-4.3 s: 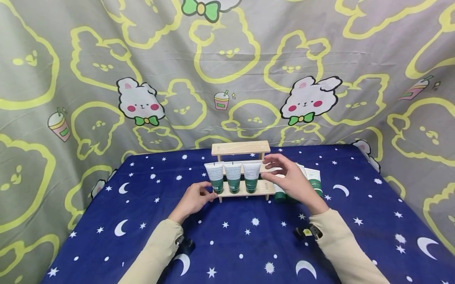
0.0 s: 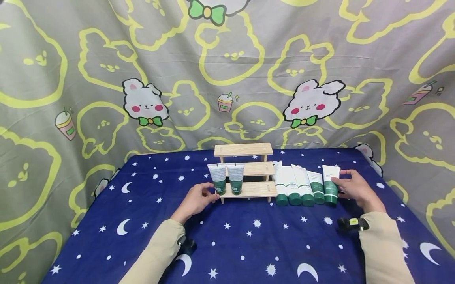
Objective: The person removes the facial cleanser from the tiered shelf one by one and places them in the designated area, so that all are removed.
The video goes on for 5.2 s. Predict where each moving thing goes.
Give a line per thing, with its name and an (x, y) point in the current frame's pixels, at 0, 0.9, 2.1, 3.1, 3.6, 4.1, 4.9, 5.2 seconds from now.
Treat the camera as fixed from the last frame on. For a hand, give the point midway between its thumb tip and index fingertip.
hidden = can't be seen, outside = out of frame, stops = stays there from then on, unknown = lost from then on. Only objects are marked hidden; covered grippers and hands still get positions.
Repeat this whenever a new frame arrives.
white and green cleanser tube: (235, 178) (235, 178) (235, 178) (235, 178) (235, 178) (236, 178) (241, 175) (248, 170)
right hand: (340, 176) (336, 184) (324, 148) (256, 167) (241, 176) (238, 180) (242, 176) (250, 171)

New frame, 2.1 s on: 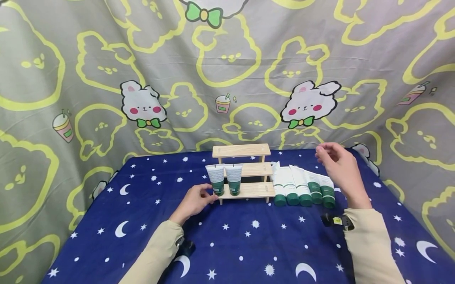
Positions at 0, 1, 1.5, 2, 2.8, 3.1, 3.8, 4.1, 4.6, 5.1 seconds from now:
white and green cleanser tube: (233, 179) (233, 179) (233, 179) (234, 179) (239, 175) (246, 170) (271, 160) (286, 156) (325, 152) (350, 157)
right hand: (320, 148) (254, 168) (239, 177) (236, 180) (240, 177) (247, 171) (276, 160) (294, 155) (334, 149) (359, 156)

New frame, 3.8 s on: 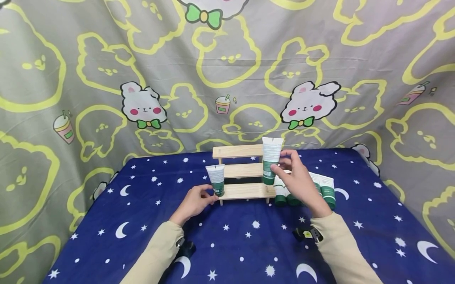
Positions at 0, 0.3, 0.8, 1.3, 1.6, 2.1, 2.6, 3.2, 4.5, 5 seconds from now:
white and green cleanser tube: (271, 161) (286, 157) (325, 152) (350, 158) (353, 166) (344, 181) (339, 187) (338, 191) stops
right hand: (277, 161) (294, 155) (334, 149) (359, 156) (362, 164) (354, 178) (348, 183) (346, 185) (270, 159) (232, 173)

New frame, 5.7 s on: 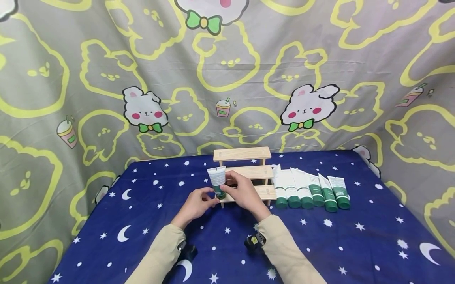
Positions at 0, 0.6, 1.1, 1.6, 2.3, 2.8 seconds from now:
white and green cleanser tube: (218, 182) (226, 179) (259, 171) (305, 162) (353, 170) (354, 188)
right hand: (220, 182) (229, 177) (262, 168) (314, 161) (360, 169) (364, 183)

